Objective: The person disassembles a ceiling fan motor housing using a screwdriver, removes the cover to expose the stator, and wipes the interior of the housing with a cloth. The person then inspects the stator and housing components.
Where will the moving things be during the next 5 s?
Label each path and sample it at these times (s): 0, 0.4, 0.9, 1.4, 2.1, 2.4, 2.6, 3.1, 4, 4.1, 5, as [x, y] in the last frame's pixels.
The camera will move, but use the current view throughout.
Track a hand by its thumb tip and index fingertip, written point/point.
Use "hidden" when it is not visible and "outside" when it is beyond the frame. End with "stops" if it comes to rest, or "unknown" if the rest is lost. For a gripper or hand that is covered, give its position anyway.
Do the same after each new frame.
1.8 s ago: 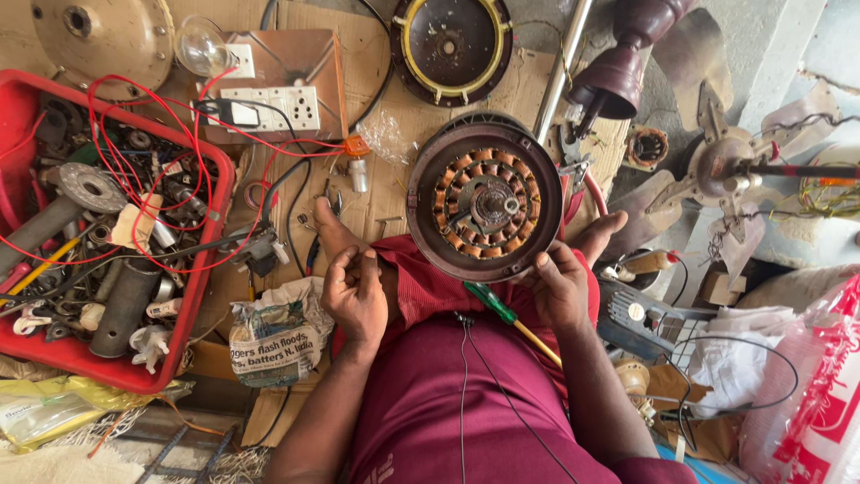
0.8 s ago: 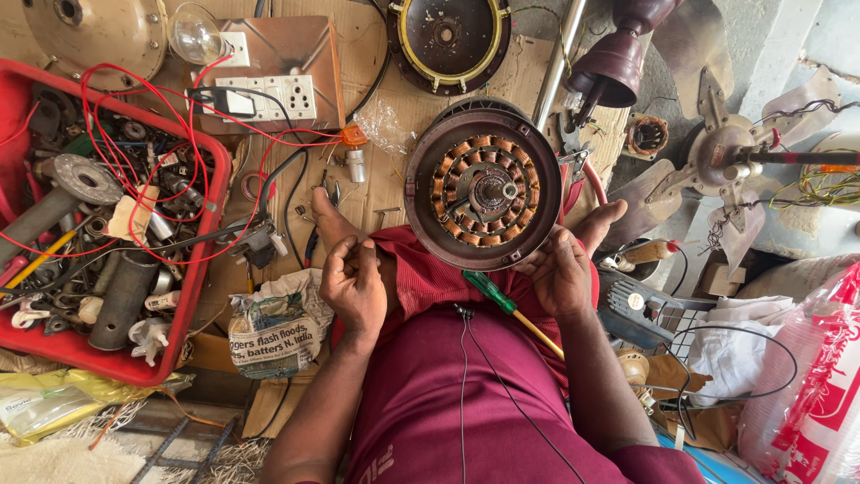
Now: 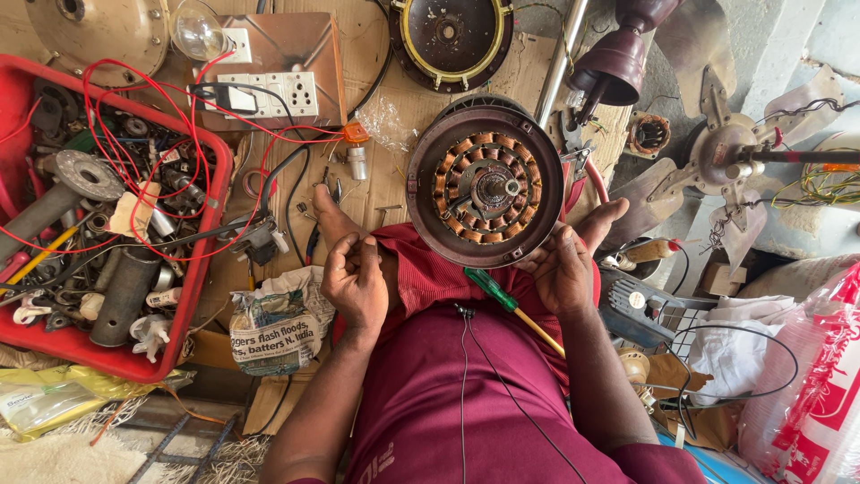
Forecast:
maroon fan motor cover with yellow ring: [450, 32] [450, 32] [450, 21] outside outside outside [321, 10] [341, 54] [360, 97] [361, 117] [458, 183]
left hand: [370, 233]/[361, 228] [369, 229]/[364, 225] [440, 46]/[426, 80] [428, 18]/outside outside [278, 56]/[262, 20] [260, 99]/[228, 49] [268, 139]/[234, 93] [316, 174]/[301, 146] [287, 186]/[272, 136] [380, 239]/[362, 206]
right hand: [570, 221]/[531, 206] [579, 228]/[540, 220] [569, 252]/[563, 257] [567, 247]/[570, 247] [569, 248]/[573, 245] [566, 246]/[571, 240] [565, 245]/[570, 238] [564, 245]/[570, 235] [560, 260]/[561, 243] [579, 280]/[576, 265] [622, 309]/[611, 275]

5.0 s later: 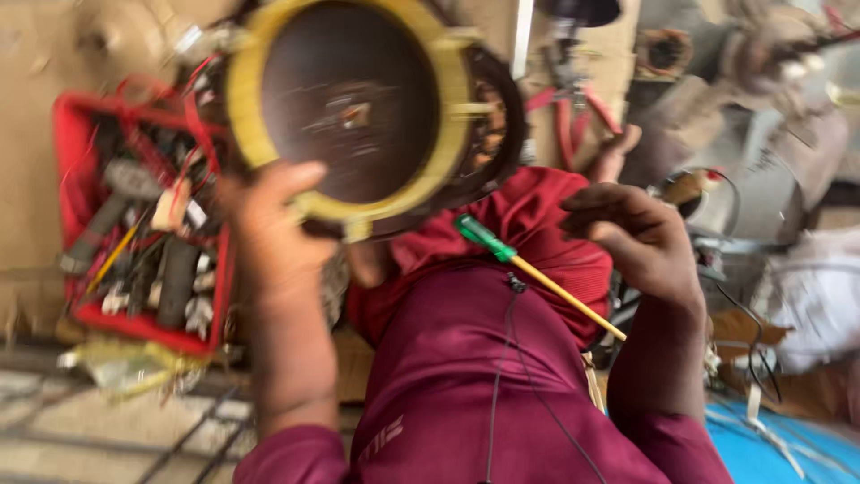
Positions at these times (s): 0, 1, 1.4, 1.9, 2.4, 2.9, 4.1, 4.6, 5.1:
maroon fan motor cover with yellow ring: [352, 108] [520, 189] [539, 172] [533, 161] [533, 158] [535, 163] [528, 172] [534, 167] [529, 143]
khaki wiping cloth: hidden [786, 373] [569, 147] [508, 210] [521, 178] [540, 162] [762, 287] [767, 280] [524, 144]
left hand: [302, 179]/[287, 152] [473, 217]/[478, 176] [516, 201]/[527, 137] [506, 181]/[526, 144] [502, 176]/[520, 133] [521, 179]/[532, 145] [482, 130]/[493, 140] [463, 131]/[471, 155] [463, 124]/[485, 125]
right hand: [604, 236]/[592, 202] [771, 382]/[767, 360] [541, 164]/[550, 140] [510, 226]/[507, 206] [504, 198]/[504, 166] [516, 178]/[528, 157] [787, 278]/[794, 264] [824, 288]/[825, 263] [499, 141]/[519, 105]

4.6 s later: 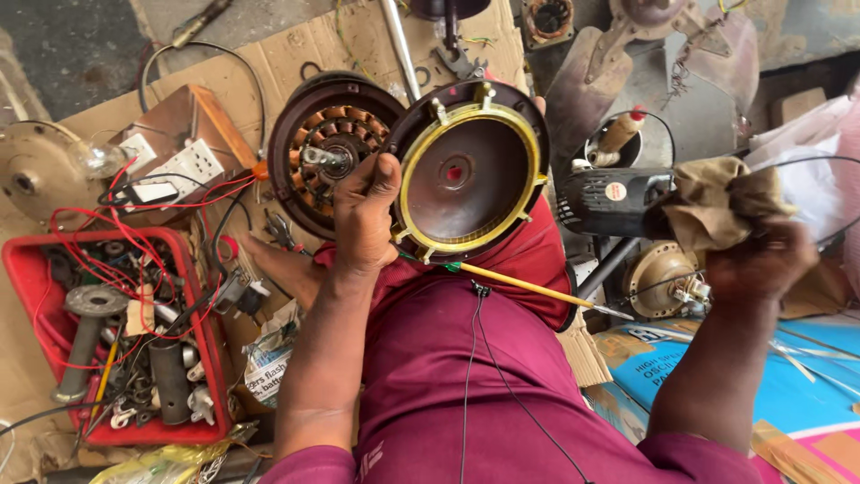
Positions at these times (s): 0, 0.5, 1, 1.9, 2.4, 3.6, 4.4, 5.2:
maroon fan motor cover with yellow ring: [466, 169] [453, 150] [441, 140] [427, 139] [412, 132] [355, 110] [242, 274] [320, 263]
khaki wiping cloth: [719, 202] [440, 159] [434, 152] [395, 181] [414, 168] [618, 327] hidden hidden
left hand: [389, 159]/[406, 177] [385, 153]/[408, 146] [389, 147]/[403, 129] [359, 135]/[377, 141] [346, 132]/[347, 110] [240, 144]/[270, 113] [131, 339]/[161, 291] [232, 306]/[241, 270]
right hand: [773, 192]/[766, 168] [425, 158]/[428, 121] [439, 127]/[437, 89] [398, 198]/[382, 194] [430, 180]/[429, 171] [653, 235]/[658, 223] [459, 253]/[436, 227] [416, 248]/[394, 233]

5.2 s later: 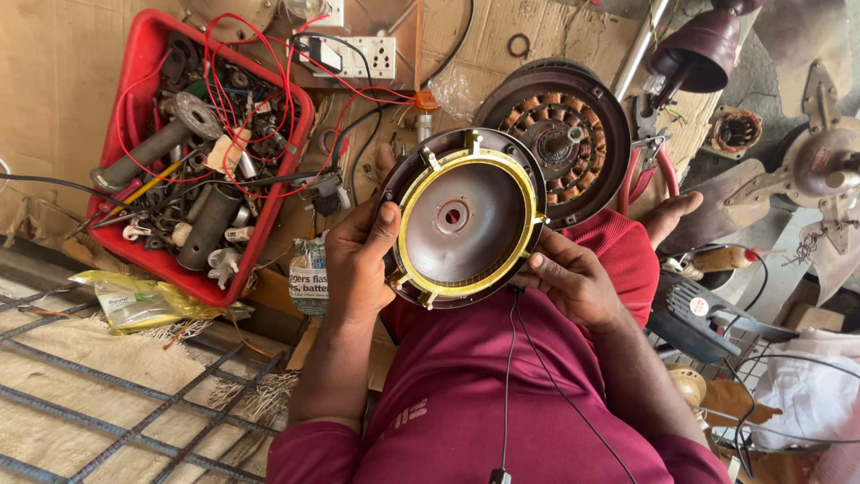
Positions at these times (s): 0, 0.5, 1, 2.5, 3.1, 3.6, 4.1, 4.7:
maroon fan motor cover with yellow ring: [460, 218] [460, 219] [462, 216] [428, 175] [411, 177] [409, 176] [408, 175] [393, 176]
left hand: [388, 212]/[404, 183] [388, 216]/[402, 187] [378, 210]/[401, 178] [327, 187]/[302, 166] [346, 198]/[316, 174] [352, 211]/[316, 188] [335, 206]/[306, 185] [315, 183]/[300, 162]
right hand: [537, 255]/[515, 228] [537, 255]/[516, 227] [543, 259]/[521, 228] [521, 195]/[555, 111] [482, 218]/[514, 126] [439, 211]/[504, 120] [463, 222]/[509, 127] [442, 265]/[501, 133]

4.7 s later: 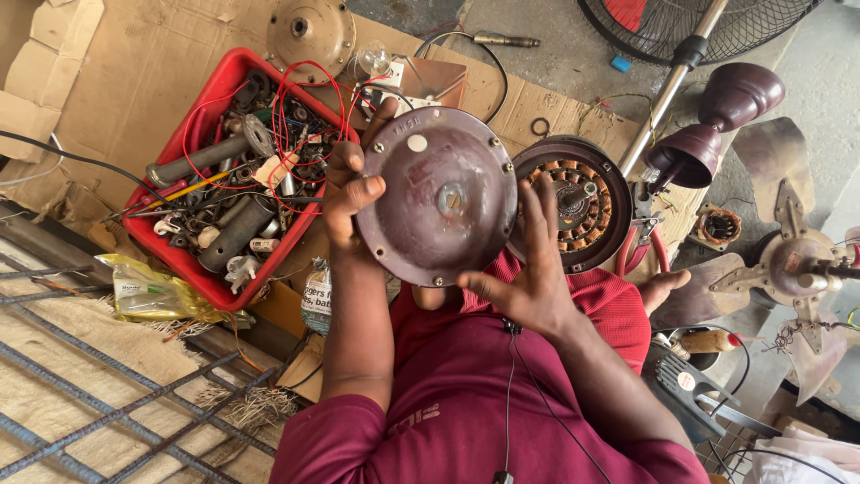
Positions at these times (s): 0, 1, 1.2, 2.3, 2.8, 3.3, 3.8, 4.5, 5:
maroon fan motor cover with yellow ring: [437, 196] [453, 218] [469, 224] [463, 227] [464, 227] [463, 226] [464, 230] [450, 235] [450, 236]
left hand: [375, 188]/[366, 170] [370, 241]/[354, 183] [399, 225]/[393, 177] [431, 230]/[417, 173] [435, 235]/[423, 174] [429, 241]/[421, 178] [426, 246]/[421, 183] [415, 249]/[408, 185] [414, 249]/[407, 189]
right hand: [462, 285]/[530, 178] [525, 264]/[506, 248] [553, 253]/[524, 240] [517, 284]/[511, 233] [514, 284]/[506, 232] [510, 285]/[504, 234] [511, 291]/[507, 234] [499, 292]/[496, 234] [501, 291]/[495, 237]

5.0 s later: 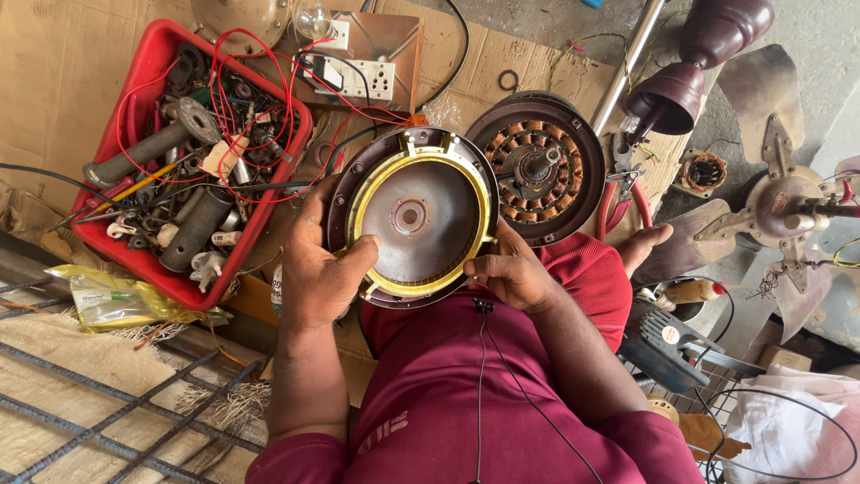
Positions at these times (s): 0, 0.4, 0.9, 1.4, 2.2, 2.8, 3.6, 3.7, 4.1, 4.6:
maroon fan motor cover with yellow ring: [413, 216] [412, 216] [388, 210] [386, 215] [388, 212] [373, 214] [347, 189] [345, 168] [438, 67] [519, 25]
left hand: [370, 239]/[355, 173] [369, 238]/[355, 176] [345, 233]/[320, 176] [349, 237]/[321, 178] [355, 235]/[329, 172] [339, 236]/[308, 185] [312, 211]/[299, 176] [308, 186]/[299, 168] [410, 65]/[412, 55] [520, 15]/[482, 10]
right hand: [474, 268]/[465, 210] [474, 267]/[465, 207] [566, 221]/[557, 194] [557, 208]/[551, 182] [533, 231]/[555, 183] [542, 172]/[547, 141] [665, 191]/[667, 176] [682, 204]/[665, 207] [657, 213]/[628, 193] [664, 212]/[628, 192]

